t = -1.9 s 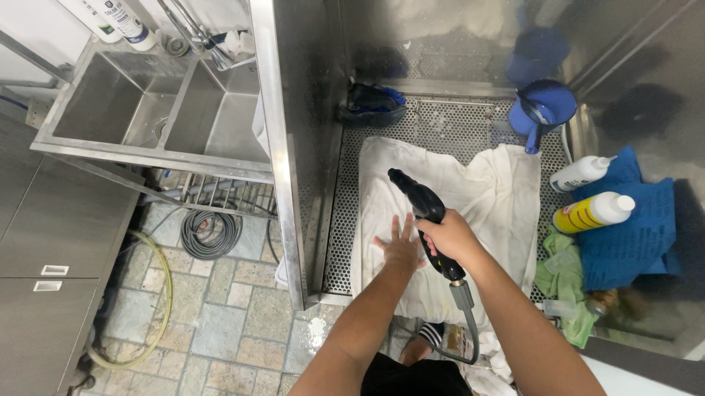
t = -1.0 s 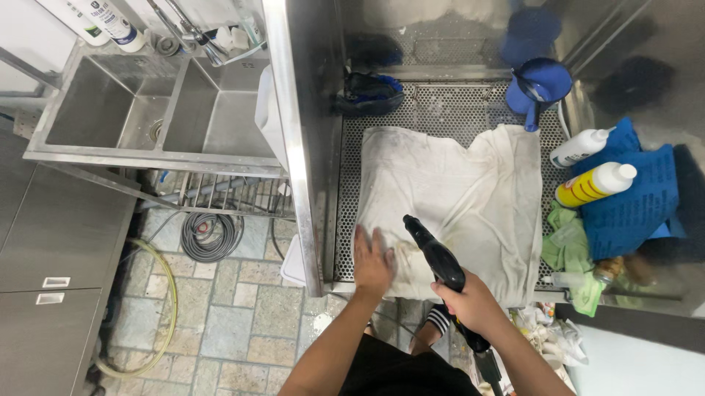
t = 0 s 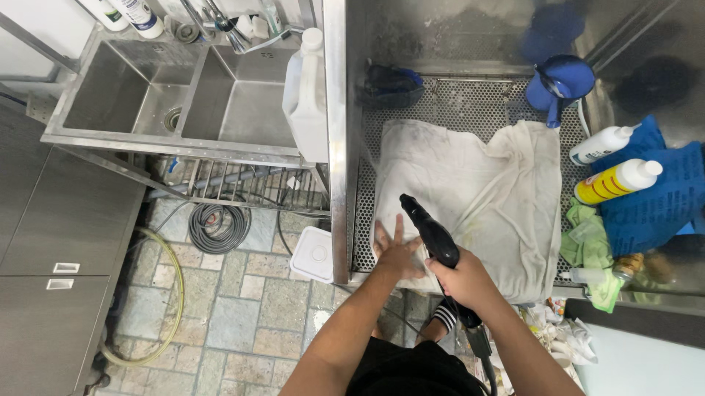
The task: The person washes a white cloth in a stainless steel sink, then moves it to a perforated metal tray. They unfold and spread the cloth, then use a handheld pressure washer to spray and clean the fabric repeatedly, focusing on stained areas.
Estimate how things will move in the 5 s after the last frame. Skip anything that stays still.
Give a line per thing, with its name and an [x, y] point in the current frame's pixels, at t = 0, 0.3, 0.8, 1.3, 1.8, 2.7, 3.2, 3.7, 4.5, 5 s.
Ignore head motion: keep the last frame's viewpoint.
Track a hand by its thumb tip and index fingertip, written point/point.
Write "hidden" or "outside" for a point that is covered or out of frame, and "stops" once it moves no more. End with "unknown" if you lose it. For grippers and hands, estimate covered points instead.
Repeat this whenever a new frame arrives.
black pressure washer gun: [438, 241] [452, 246] [486, 255] [484, 223] [500, 191] [447, 199] [459, 191] [518, 235] [467, 301] [441, 305]
left hand: [423, 280]/[422, 237] [422, 282]/[430, 240] [421, 283]/[429, 240] [424, 282]/[429, 241] [425, 278]/[428, 240] [426, 273]/[429, 238] [427, 274]/[429, 238] [426, 274]/[429, 237] [400, 284]/[391, 257] [401, 288]/[391, 260]
right hand: [429, 263]/[437, 268] [444, 267]/[452, 272] [470, 274]/[478, 287] [470, 242]/[474, 251] [484, 209]/[486, 217] [439, 219]/[443, 227] [448, 210]/[454, 218] [503, 255]/[505, 267] [458, 323]/[467, 332] [434, 331]/[442, 330]

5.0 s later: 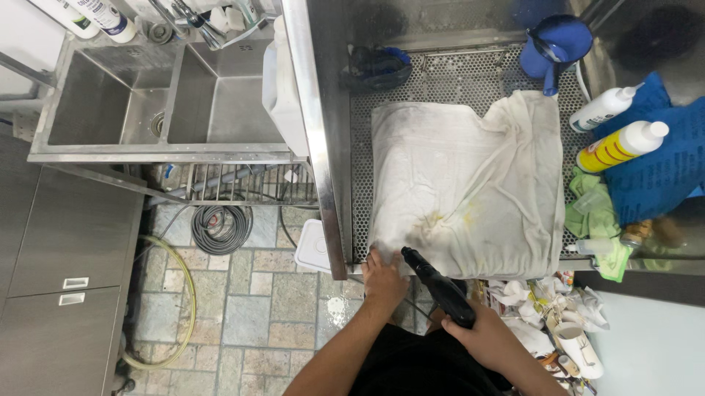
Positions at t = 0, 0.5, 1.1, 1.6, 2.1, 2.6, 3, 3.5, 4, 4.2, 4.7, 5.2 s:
white cloth with yellow stains: [467, 189] [467, 189] [467, 189] [467, 189] [467, 189] [467, 189] [496, 179] [522, 181] [455, 138] [448, 163] [440, 157] [441, 158]
black pressure washer gun: [448, 296] [467, 277] [496, 230] [552, 203] [612, 202] [622, 193] [619, 204] [613, 198] [603, 203] [602, 199] [609, 177] [616, 182]
left hand: [407, 278]/[394, 251] [406, 283]/[394, 251] [397, 287]/[391, 250] [403, 279]/[399, 249] [482, 258]/[478, 228] [435, 237]/[387, 214] [512, 243]/[499, 214] [537, 152]/[544, 135] outside [474, 73]/[483, 28] [481, 242]/[430, 204] [447, 179]/[454, 154]
right hand: [444, 324]/[452, 321] [459, 303]/[464, 303] [483, 251]/[491, 265] [535, 222]/[534, 226] [591, 214]/[590, 228] [607, 206]/[606, 206] [607, 213]/[618, 211] [608, 209]/[618, 205] [602, 213]/[620, 210] [600, 210]/[630, 202] [586, 208]/[615, 176] [474, 201]/[470, 161]

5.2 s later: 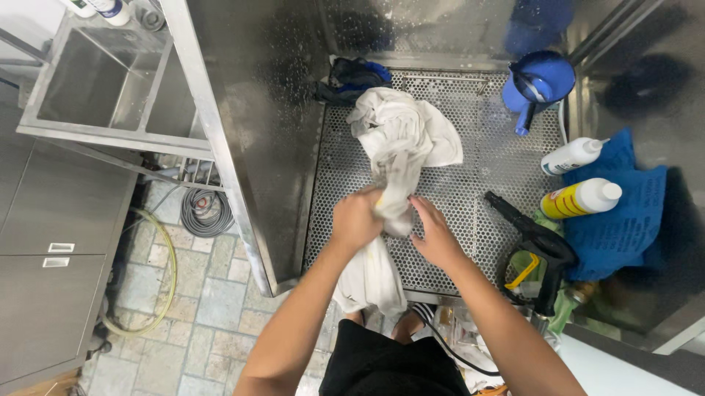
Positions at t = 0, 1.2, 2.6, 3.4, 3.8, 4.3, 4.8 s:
white cloth with yellow stains: [391, 187] [384, 179] [407, 213] [402, 193] [407, 198] [424, 206] [431, 219]
left hand: [377, 216]/[387, 192] [379, 196]/[331, 191] [379, 210]/[365, 182] [379, 214]/[351, 179] [400, 250]/[389, 217] [381, 196]/[378, 212] [388, 212]/[405, 211]
right hand: [413, 237]/[412, 197] [390, 242]/[406, 239] [427, 211]/[442, 198] [408, 245]/[423, 232] [425, 180]/[432, 174] [478, 223]/[468, 199] [505, 249]/[490, 246]

